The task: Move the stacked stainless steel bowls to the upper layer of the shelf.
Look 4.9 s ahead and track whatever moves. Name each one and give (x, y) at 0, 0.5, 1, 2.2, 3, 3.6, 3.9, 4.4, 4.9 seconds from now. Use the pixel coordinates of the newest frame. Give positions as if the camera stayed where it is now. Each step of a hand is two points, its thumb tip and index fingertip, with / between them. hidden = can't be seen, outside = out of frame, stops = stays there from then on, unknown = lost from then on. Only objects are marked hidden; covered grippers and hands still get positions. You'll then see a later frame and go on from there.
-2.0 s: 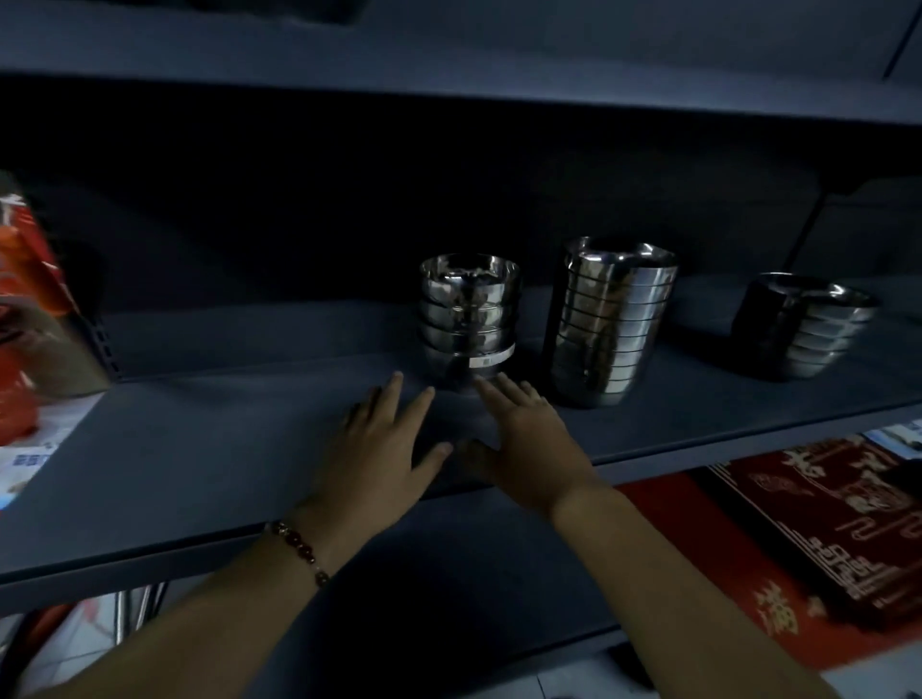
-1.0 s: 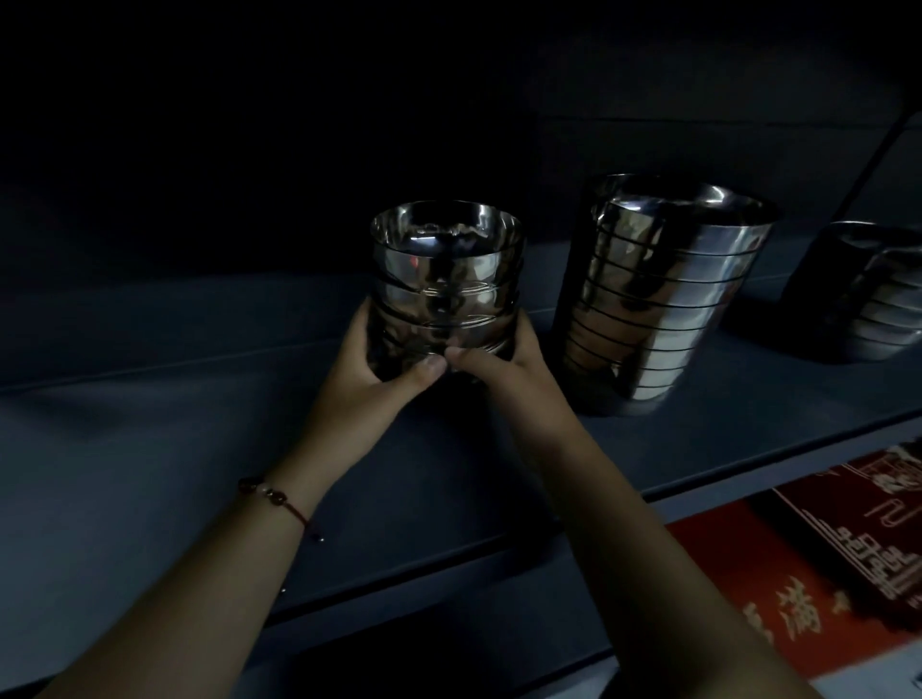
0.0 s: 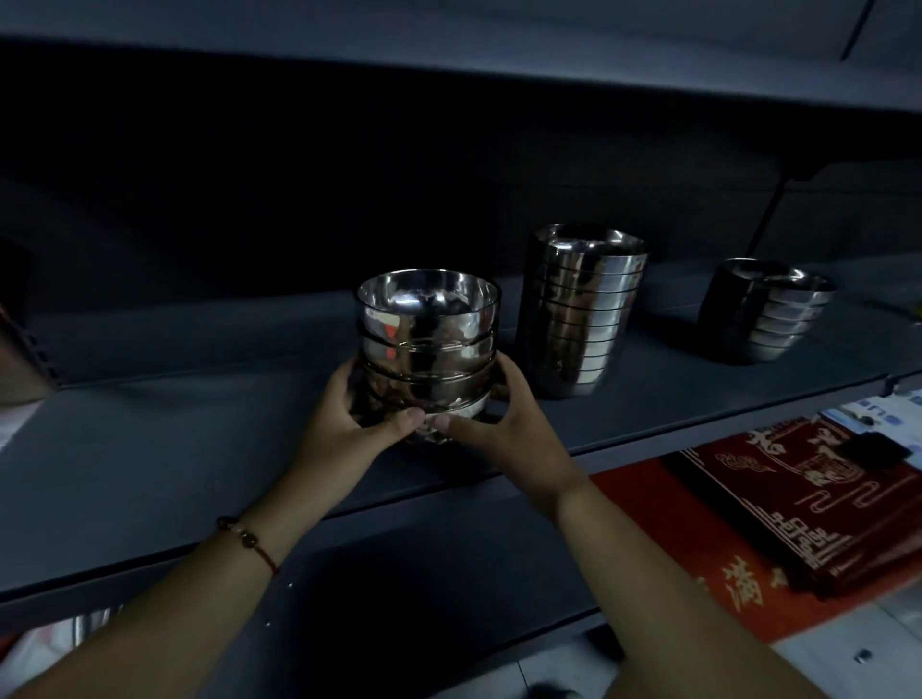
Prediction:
stack of four steel bowls with label: (428, 355) (427, 410) outside outside hidden hidden hidden hidden outside
tall stack of steel bowls: (581, 310) (581, 310) (581, 310) (581, 310) (581, 310) (586, 297) (584, 298) (598, 332) (654, 394)
left hand: (432, 419)/(382, 355) (412, 560)/(344, 397) unknown
right hand: (439, 422)/(469, 356) (435, 548)/(510, 441) unknown

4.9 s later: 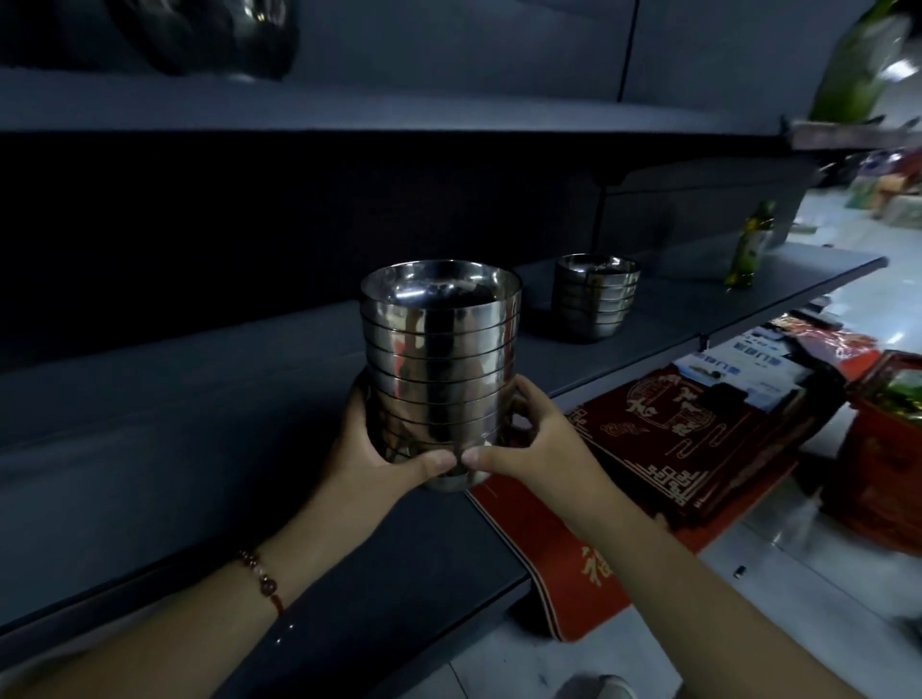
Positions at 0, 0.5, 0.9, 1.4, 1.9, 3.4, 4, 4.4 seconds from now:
tall stack of steel bowls: (441, 372) (489, 319) outside outside outside hidden hidden (365, 13)
left hand: (454, 458)/(403, 368) (508, 463)/(439, 304) outside outside outside (598, 352)/(582, 319) (601, 324)/(571, 287) (600, 354)/(571, 288)
right hand: (460, 460)/(477, 386) (524, 456)/(580, 332) outside outside outside (622, 361)/(635, 318) (605, 314)/(624, 294) (611, 336)/(642, 302)

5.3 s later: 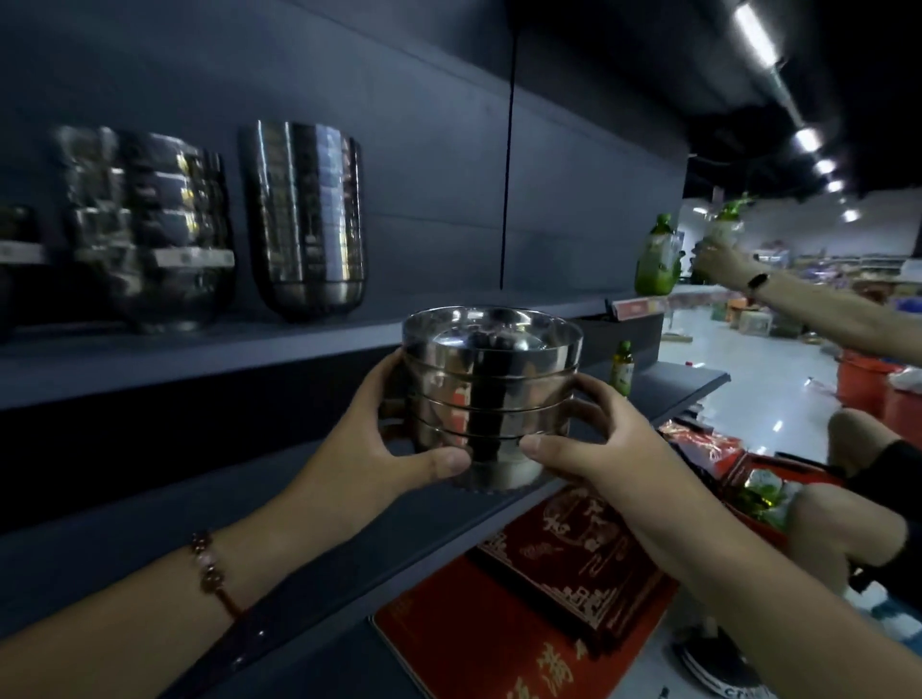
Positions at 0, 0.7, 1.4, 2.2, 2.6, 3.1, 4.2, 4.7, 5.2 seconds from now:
stack of four steel bowls with label: (150, 228) (150, 228) (150, 228) (150, 228) (150, 228) (150, 228) (126, 231) (128, 234) (120, 235)
short stack of small steel bowls: (491, 395) (468, 249) (421, 248) stops
stack of two wide steel bowls: (17, 267) (17, 267) (17, 267) (17, 267) (17, 267) outside outside stops
left hand: (476, 461)/(430, 351) (476, 272)/(445, 230) (438, 259)/(368, 228) (55, 336)/(51, 239) outside outside outside outside outside
right hand: (516, 437)/(550, 377) (491, 262)/(496, 241) (446, 260)/(444, 244) (230, 325)/(217, 234) outside outside (54, 212)/(142, 100) (70, 232)/(153, 132) (66, 236)/(139, 145)

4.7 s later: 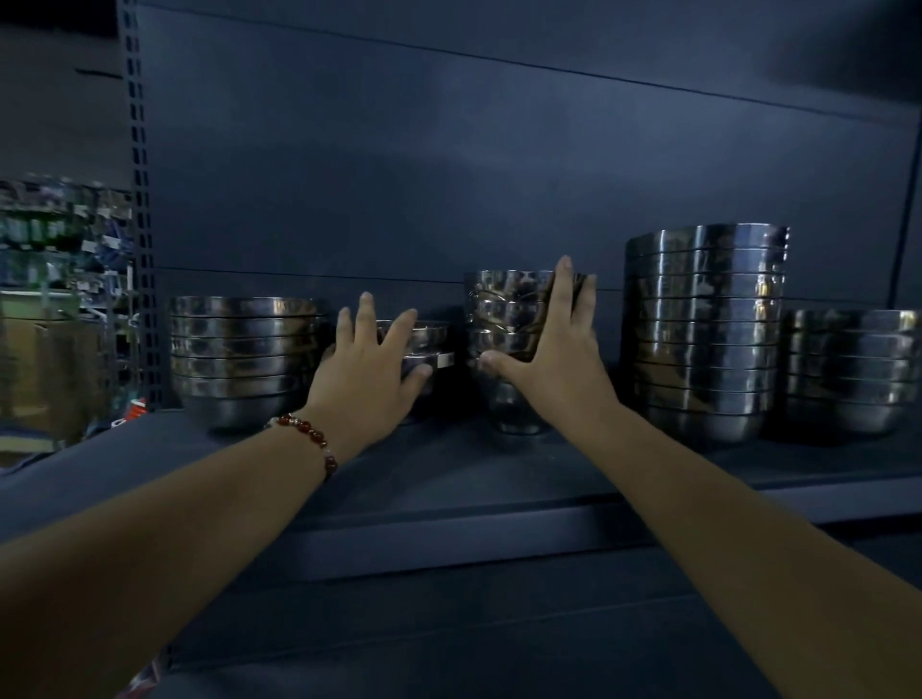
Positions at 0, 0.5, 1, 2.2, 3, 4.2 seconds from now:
tall stack of steel bowls: (703, 331) (703, 331) (703, 331) (638, 326) (612, 324) (613, 325)
short stack of small steel bowls: (849, 372) (849, 372) (849, 372) (849, 372) (849, 372) (715, 360)
left hand: (425, 363)/(407, 304) (420, 365)/(401, 303) (576, 372)/(586, 279) (547, 375)/(544, 296) (544, 375)/(548, 301) (606, 393)/(628, 321)
right hand: (482, 352)/(567, 252) (468, 350)/(537, 262) (678, 384)/(736, 262) (612, 379)/(706, 300) (628, 367)/(680, 295) (709, 374)/(767, 305)

